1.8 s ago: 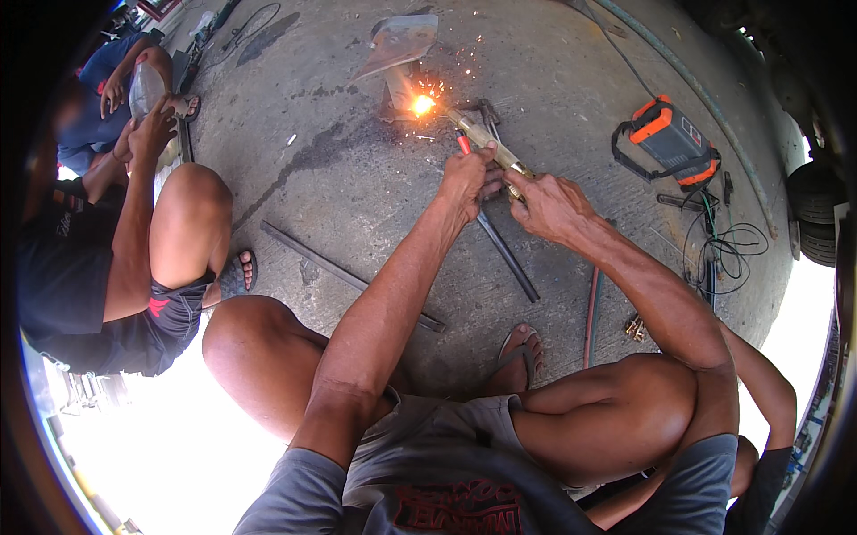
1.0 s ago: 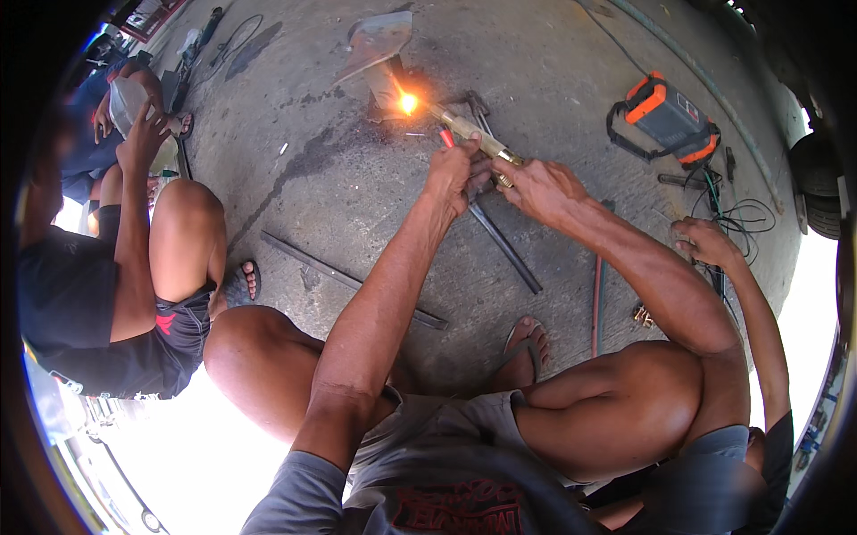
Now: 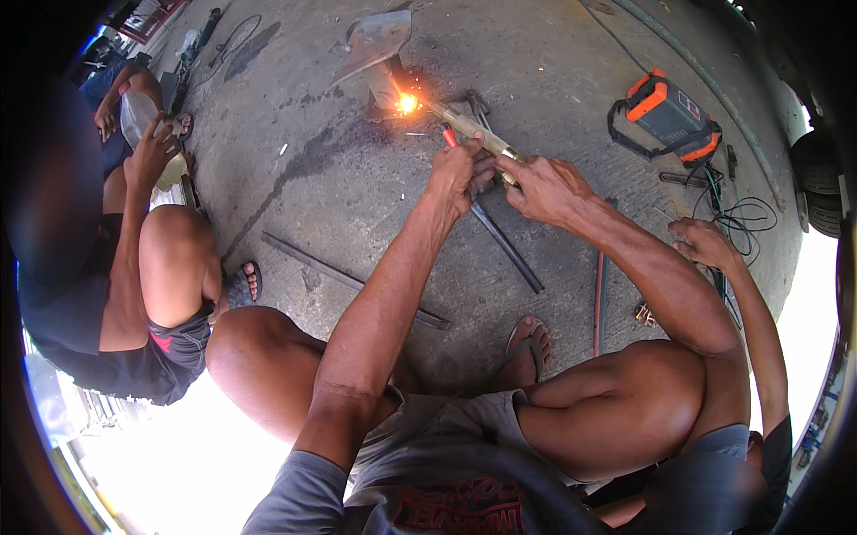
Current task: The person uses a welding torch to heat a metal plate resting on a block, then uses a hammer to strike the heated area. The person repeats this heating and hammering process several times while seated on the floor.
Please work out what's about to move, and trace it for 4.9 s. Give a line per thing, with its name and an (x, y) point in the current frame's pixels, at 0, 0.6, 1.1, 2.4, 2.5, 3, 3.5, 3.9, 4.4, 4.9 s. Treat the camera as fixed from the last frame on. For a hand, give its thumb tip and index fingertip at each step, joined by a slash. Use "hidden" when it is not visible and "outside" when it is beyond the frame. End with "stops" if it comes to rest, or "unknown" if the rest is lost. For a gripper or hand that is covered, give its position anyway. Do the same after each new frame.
brass welding torch with red hose: (482, 138) (589, 96) (595, 135) (656, 206) (646, 203) (632, 197) stops
red lighter: (450, 136) (538, 132) (623, 140) (539, 298) (535, 298) (543, 310) (481, 292) (474, 227) (410, 80) (307, 33)
steel-handled hammer: (499, 238) (499, 238) (499, 238) (499, 238) (499, 238) (499, 238) (490, 222) (492, 206) (488, 212) (486, 222)
metal block with rusty plate on top: (379, 62) (379, 62) (379, 62) (379, 62) (379, 62) (379, 62) (379, 62) (379, 62) (395, 50) (358, 55)
left hand: (480, 133)/(489, 140) (562, 134)/(564, 147) (641, 158)/(611, 162) (505, 282)/(523, 254) (504, 281)/(514, 261) (511, 291)/(514, 277) (448, 279)/(452, 257) (434, 206)/(434, 192) (370, 75)/(368, 71) (290, 47)/(285, 45)
right hand: (517, 188)/(506, 166) (586, 155)/(597, 136) (598, 159)/(592, 165) (685, 231)/(693, 237) (672, 227)/(683, 236) (580, 233)/(592, 224) (505, 263)/(512, 246) (499, 240)/(509, 242) (490, 243)/(500, 242) (494, 259)/(503, 253)

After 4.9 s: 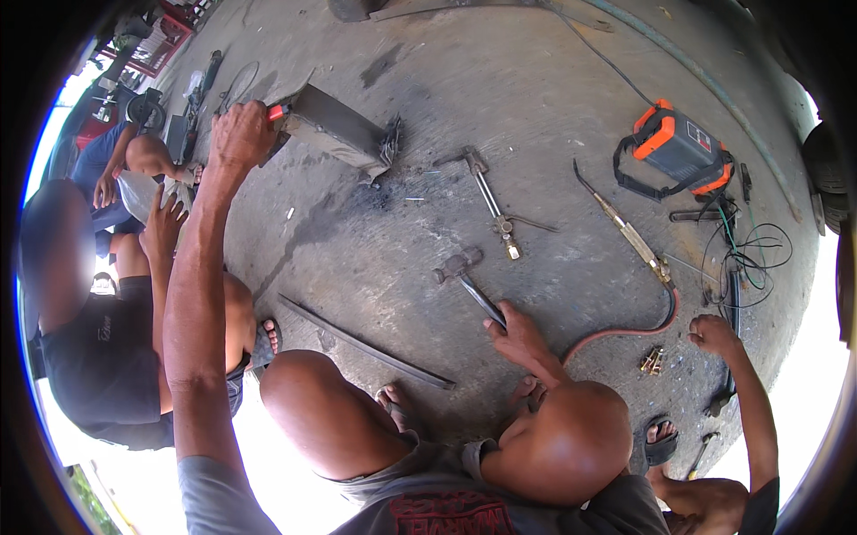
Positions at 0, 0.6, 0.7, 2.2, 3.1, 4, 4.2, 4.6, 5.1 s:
red lighter: (276, 112) (255, 201) (251, 198) (270, 182) (258, 184) (259, 183) (284, 181) (310, 206) (300, 226)
steel-handled hammer: (475, 292) (407, 227) (385, 211) (360, 138) (386, 126) (394, 196) (401, 196) (387, 221) (399, 286)
metal block with rusty plate on top: (332, 127) (302, 165) (292, 167) (298, 164) (296, 161) (298, 160) (308, 155) (317, 164) (322, 166)
left hand: (261, 130)/(257, 127) (249, 219)/(243, 215) (244, 214)/(238, 213) (251, 196)/(250, 199) (244, 197)/(241, 197) (240, 193)/(239, 195) (254, 190)/(252, 192) (272, 203)/(271, 203) (267, 219)/(266, 213)
right hand: (486, 323)/(496, 313) (440, 248)/(454, 268) (421, 228)/(437, 251) (395, 157)/(412, 176) (388, 162)/(396, 173) (419, 202)/(422, 222) (434, 208)/(440, 232) (436, 228)/(445, 258) (455, 304)/(466, 290)

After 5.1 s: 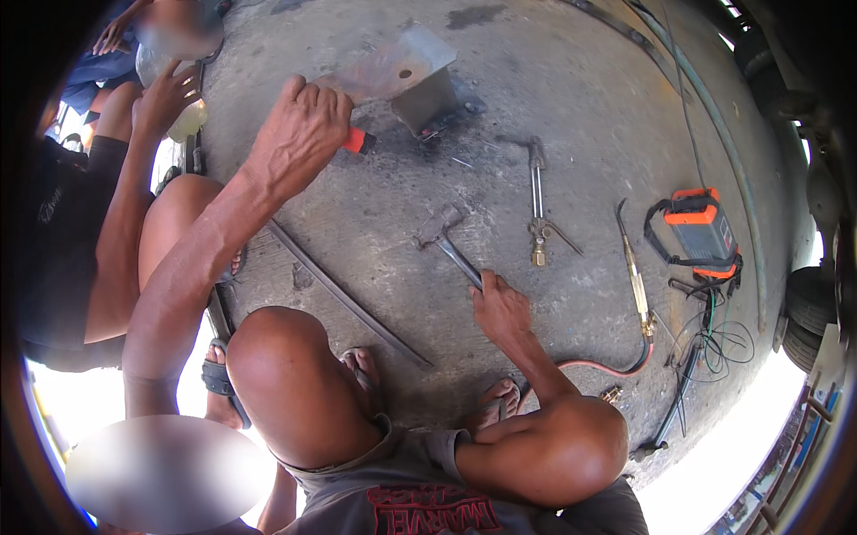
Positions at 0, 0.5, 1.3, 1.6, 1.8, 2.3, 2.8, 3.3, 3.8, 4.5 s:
red lighter: (358, 140) (343, 97) (528, 291) (670, 325) (720, 331) (670, 237) (638, 238) (638, 196) (640, 180) (608, 180)
steel-handled hammer: (459, 259) (457, 273) (457, 273) (457, 273) (457, 273) (490, 319) (583, 330) (780, 445) (756, 467) hidden
long flat steel bar: (341, 297) (337, 291) (541, 312) (651, 322) (671, 264) (622, 183) (623, 203) (627, 180) (615, 164) (597, 170)
left hand: (319, 115)/(323, 107) (331, 64)/(339, 46) (532, 309)/(534, 272) (641, 301)/(655, 276) (699, 289)/(709, 267) (646, 209)/(667, 190) (615, 212)/(633, 198) (608, 179)/(621, 161) (622, 169)/(627, 150) (599, 176)/(615, 155)
right hand: (472, 287)/(486, 277) (407, 353)/(406, 327) (624, 326)/(604, 267) (466, 315)/(471, 287) (466, 304)/(474, 281) (492, 316)/(501, 304) (556, 343)/(557, 343) (743, 407)/(715, 382) (724, 414)/(698, 396) (744, 436)/(727, 405)

